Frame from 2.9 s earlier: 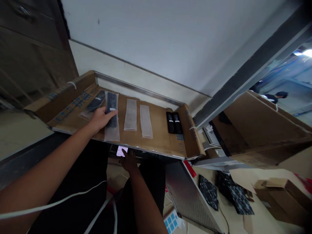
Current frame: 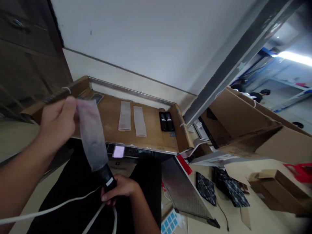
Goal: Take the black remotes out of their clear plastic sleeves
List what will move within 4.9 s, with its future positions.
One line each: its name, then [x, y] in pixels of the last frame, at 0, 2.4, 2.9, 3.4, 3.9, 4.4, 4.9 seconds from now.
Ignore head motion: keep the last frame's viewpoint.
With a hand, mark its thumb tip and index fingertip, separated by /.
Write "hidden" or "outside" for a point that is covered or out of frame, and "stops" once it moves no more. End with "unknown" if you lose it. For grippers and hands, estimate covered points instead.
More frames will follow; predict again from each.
black remote control: [103, 166] [155, 114] [154, 114] [155, 115] stops
clear plastic sleeve: [92, 135] hidden [115, 119] stops
right hand: [102, 204]/[102, 198] [155, 116]/[158, 115] [153, 117]/[156, 115] [154, 120]/[157, 117] stops

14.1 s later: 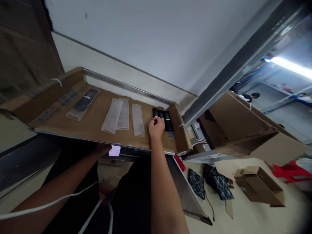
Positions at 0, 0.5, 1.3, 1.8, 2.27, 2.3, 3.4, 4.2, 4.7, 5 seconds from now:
right hand: [154, 121]/[152, 120] [155, 121]/[152, 121] [154, 121]/[152, 120] [154, 121]/[152, 120] [155, 121]/[152, 121] [155, 122]/[152, 121] [156, 122]/[154, 120] [112, 117]/[111, 116] [114, 119]/[112, 119] [113, 119]/[112, 119]

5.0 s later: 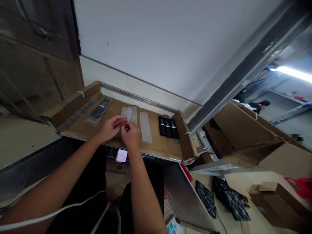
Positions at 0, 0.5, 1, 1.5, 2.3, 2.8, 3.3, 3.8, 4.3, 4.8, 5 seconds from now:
left hand: [125, 127]/[125, 119] [124, 125]/[124, 119] [124, 128]/[126, 120] [124, 127]/[124, 119] [124, 129]/[125, 120] [123, 125]/[122, 117] [123, 126]/[122, 117] [116, 115]/[116, 120] [117, 126]/[108, 126] [117, 126]/[113, 124] [117, 127]/[114, 124]
right hand: [124, 125]/[123, 126] [125, 126]/[124, 127] [125, 126]/[124, 127] [124, 126]/[124, 127] [125, 127]/[125, 129] [135, 125]/[133, 129] [134, 125]/[133, 130] [137, 124]/[135, 130] [136, 128]/[137, 136] [133, 130]/[135, 136] [133, 130]/[134, 136]

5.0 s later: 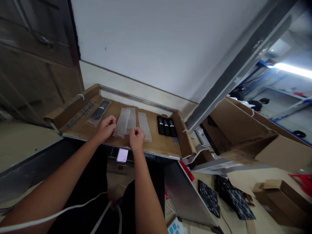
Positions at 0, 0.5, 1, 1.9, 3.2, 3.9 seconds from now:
black remote control: [99, 111] [99, 111] [99, 111] [102, 111] [132, 127] [152, 127]
clear plastic sleeve: [98, 114] [98, 114] [98, 114] [100, 116] [132, 113] [118, 116]
clear plastic sleeve: [144, 126] [144, 126] [146, 124] [134, 121] hidden [132, 123]
left hand: [116, 127]/[113, 124] [116, 127]/[115, 124] [118, 126]/[117, 125] [108, 114]/[103, 114] [131, 79]/[136, 91] [121, 96]/[122, 96]
right hand: [132, 129]/[133, 135] [131, 130]/[132, 136] [156, 130]/[155, 131] [134, 131]/[133, 131] [126, 144]/[129, 142] [146, 130]/[149, 133]

